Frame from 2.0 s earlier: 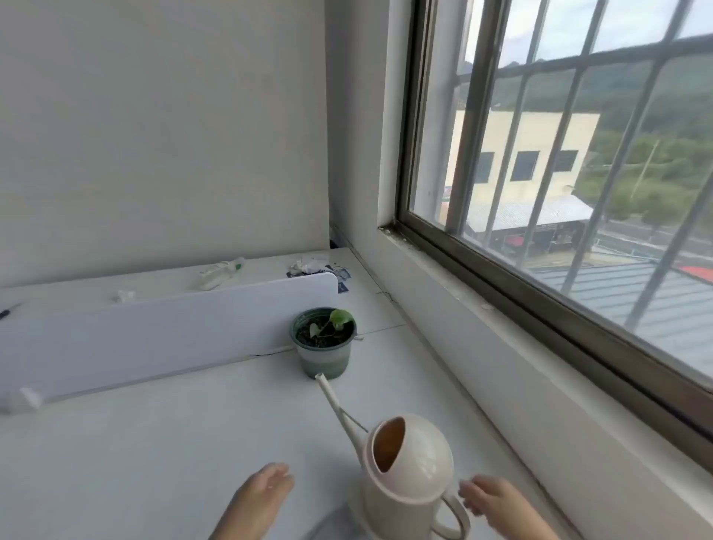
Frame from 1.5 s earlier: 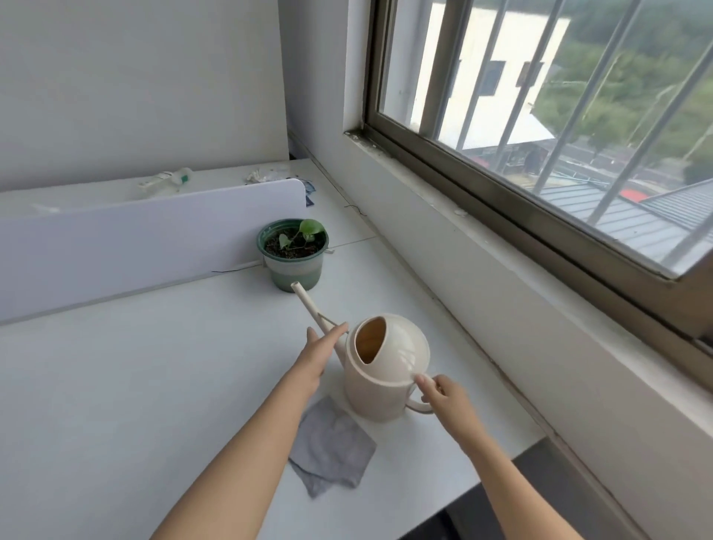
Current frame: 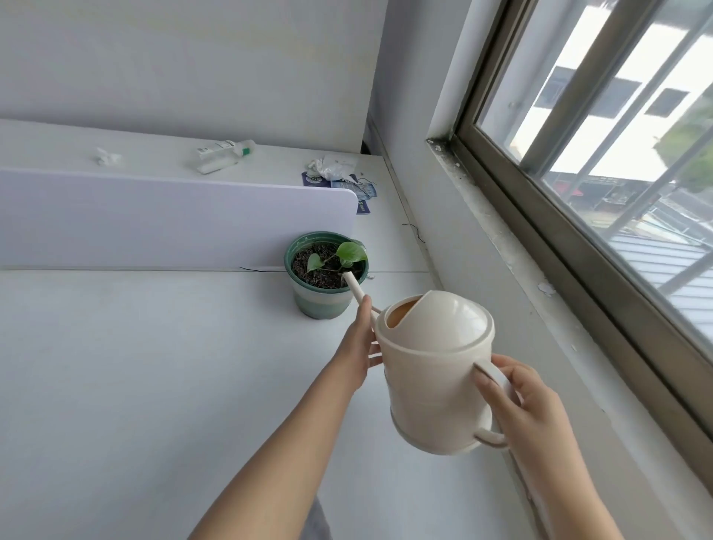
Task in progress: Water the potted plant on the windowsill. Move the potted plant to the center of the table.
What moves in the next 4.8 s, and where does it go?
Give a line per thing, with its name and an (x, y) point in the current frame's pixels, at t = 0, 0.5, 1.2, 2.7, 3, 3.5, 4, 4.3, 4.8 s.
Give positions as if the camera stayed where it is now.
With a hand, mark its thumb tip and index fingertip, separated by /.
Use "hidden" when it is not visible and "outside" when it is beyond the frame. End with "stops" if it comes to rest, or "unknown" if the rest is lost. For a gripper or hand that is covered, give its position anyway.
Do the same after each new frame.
cream watering can: (437, 370) (425, 352) (437, 349) (442, 481) (348, 409) stops
left hand: (370, 292)/(383, 322) (356, 283)/(373, 305) (370, 278)/(388, 304) (370, 417)/(374, 406) (338, 405)/(335, 387) (253, 322)/(249, 310) (282, 257)/(275, 249) (295, 258)/(281, 252) (291, 251)/(285, 252)
right hand: (478, 372)/(473, 377) (459, 358)/(458, 372) (469, 348)/(467, 359) outside (517, 502)/(504, 467) (408, 315)/(397, 303) (367, 277)/(357, 259) (369, 268)/(363, 258) (361, 261)/(368, 255)

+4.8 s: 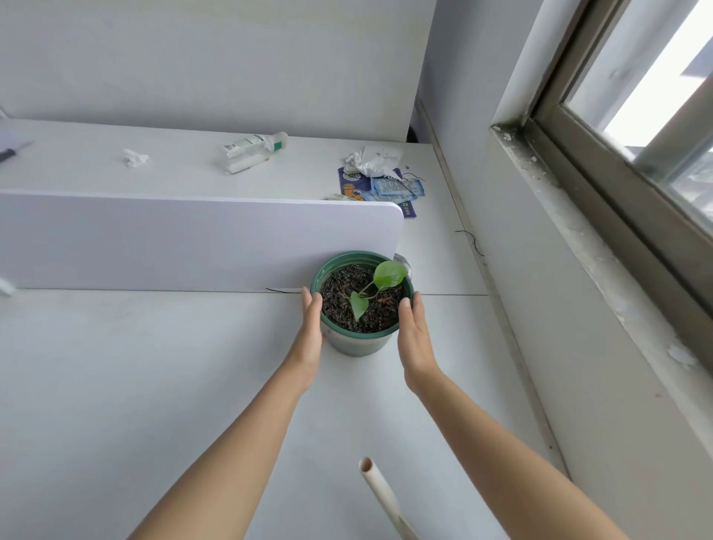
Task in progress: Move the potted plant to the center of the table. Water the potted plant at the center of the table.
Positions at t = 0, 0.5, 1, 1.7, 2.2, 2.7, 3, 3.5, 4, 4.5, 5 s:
cream watering can: (385, 498) (385, 498) (385, 498) outside outside outside hidden hidden hidden hidden hidden
left hand: (317, 287)/(311, 281) (306, 345)/(304, 330) (323, 492)/(329, 454) (403, 521)/(395, 484) outside unknown
right hand: (405, 299)/(414, 285) (444, 284)/(438, 280) (592, 536)/(560, 500) outside outside unknown

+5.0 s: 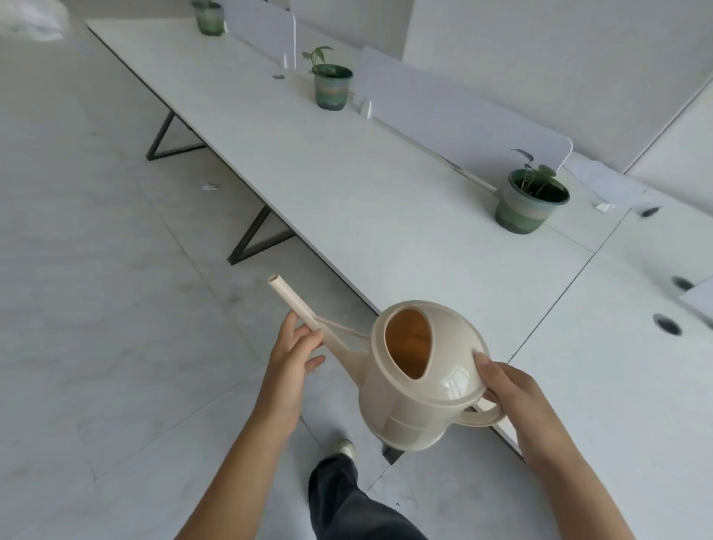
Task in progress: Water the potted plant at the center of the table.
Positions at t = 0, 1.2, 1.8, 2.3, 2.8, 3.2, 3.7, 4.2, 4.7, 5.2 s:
cream watering can: (421, 373) (491, 255) (523, 251) (548, 261) (579, 251) (557, 246) (553, 257) (538, 310) (499, 311) (452, 275)
left hand: (322, 324)/(314, 302) (474, 182)/(479, 166) (514, 178)/(522, 185) (537, 198)/(540, 200) (563, 193)/(567, 196) (542, 188)/(547, 193) (543, 190)/(544, 201) (532, 221)/(533, 230) (485, 220)/(488, 225) (427, 193)/(433, 195)
right hand: (479, 355)/(467, 388) (516, 175)/(501, 246) (542, 214)/(521, 201) (565, 209)/(554, 211) (595, 195)/(587, 200) (569, 174)/(564, 193) (570, 204)/(565, 200) (558, 274)/(556, 284) (514, 303)/(508, 301) (476, 272)/(469, 274)

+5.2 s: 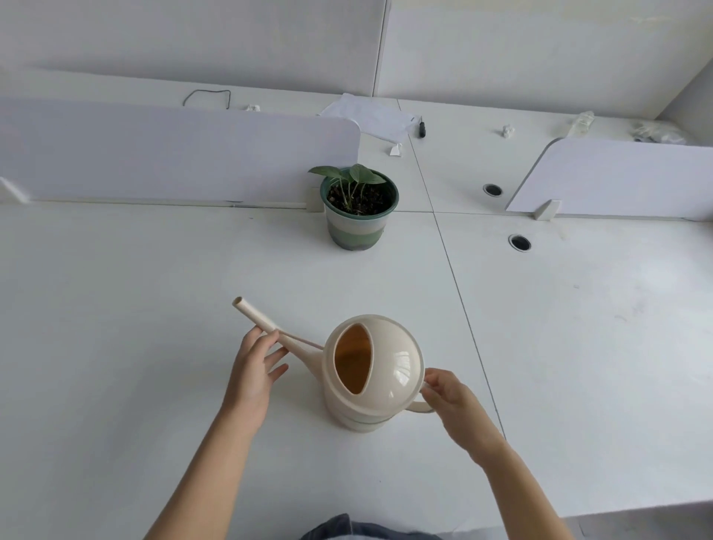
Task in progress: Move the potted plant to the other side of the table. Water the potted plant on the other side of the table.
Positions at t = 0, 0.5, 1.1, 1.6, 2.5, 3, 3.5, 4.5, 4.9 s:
cream watering can: (370, 371) (347, 369) (347, 369) (347, 369) (347, 369) (347, 369) (357, 361) (318, 413) outside
left hand: (274, 329)/(278, 318) (270, 315)/(264, 291) (324, 188)/(316, 187) (357, 213)/(326, 193) (283, 243)/(284, 232) (232, 351)/(244, 344) (247, 336)/(233, 320) (172, 522)/(188, 510) outside
right hand: (421, 386)/(414, 392) (422, 324)/(412, 314) (395, 198)/(401, 192) (388, 184)/(394, 183) (438, 243)/(419, 249) (411, 337)/(397, 340) (386, 371)/(388, 369) (389, 437)/(376, 407) outside

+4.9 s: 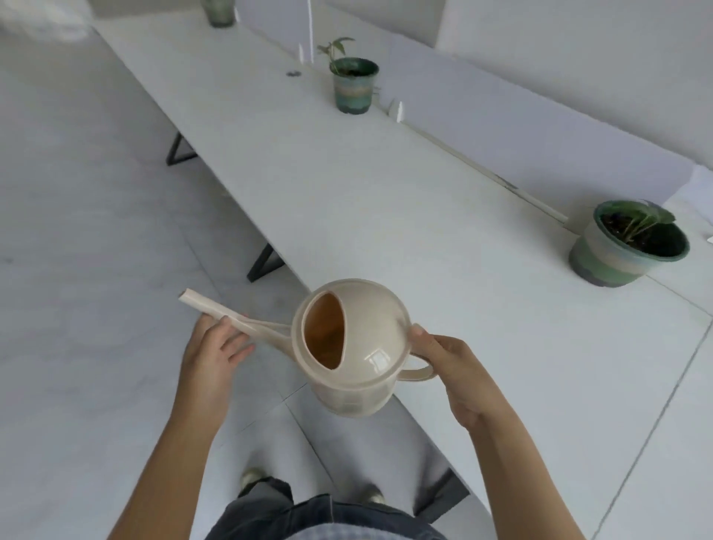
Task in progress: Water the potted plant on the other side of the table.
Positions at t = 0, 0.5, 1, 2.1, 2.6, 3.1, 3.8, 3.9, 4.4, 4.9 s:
cream watering can: (351, 345) (188, 333) (142, 268) (171, 134) (207, 108) (269, 104) (306, 108) (312, 113) (336, 116) (345, 117)
left hand: (227, 314)/(242, 306) outside/(1, 302) outside (82, 84)/(87, 81) (144, 44)/(148, 35) (230, 39)/(239, 28) (305, 56)/(323, 58) (313, 65)/(328, 64) (328, 57)/(332, 56) (339, 62)/(348, 71)
right hand: (402, 320)/(388, 346) (173, 306)/(169, 331) (113, 219)/(111, 246) (130, 66)/(158, 115) (187, 59)/(181, 74) (247, 48)/(244, 69) (239, 3)/(262, 41) (248, 5)/(270, 46) (306, 54)/(301, 52) (312, 45)/(307, 39)

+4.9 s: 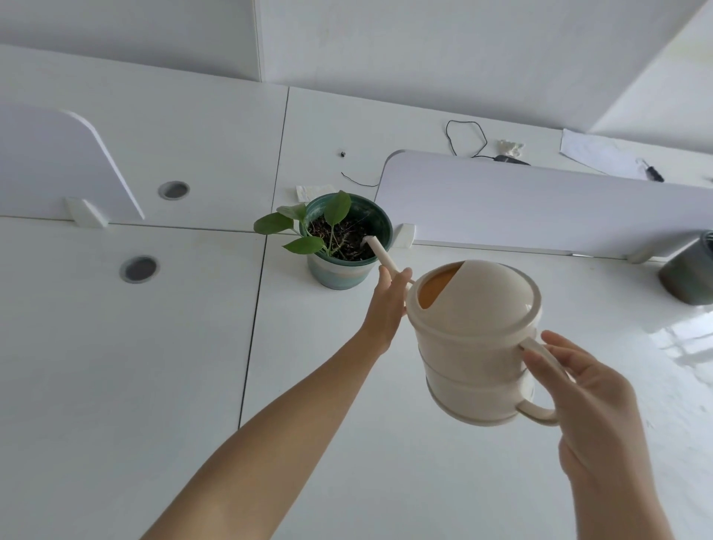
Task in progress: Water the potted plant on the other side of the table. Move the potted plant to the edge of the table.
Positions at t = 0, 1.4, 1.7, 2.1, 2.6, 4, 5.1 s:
cream watering can: (475, 341) (475, 418) (446, 456) (380, 458) (309, 467) (298, 434) (298, 434)
left hand: (416, 270)/(412, 264) (393, 331)/(386, 322) (340, 375)/(344, 358) (251, 421)/(262, 395) (148, 455)/(168, 434) (296, 244)/(294, 239) (325, 250)/(333, 249)
right hand: (526, 342)/(529, 347) (541, 444)/(525, 457) (519, 533)/(491, 514) (432, 496)/(423, 499) (363, 502)/(354, 485) (383, 251)/(385, 232) (381, 241)/(381, 223)

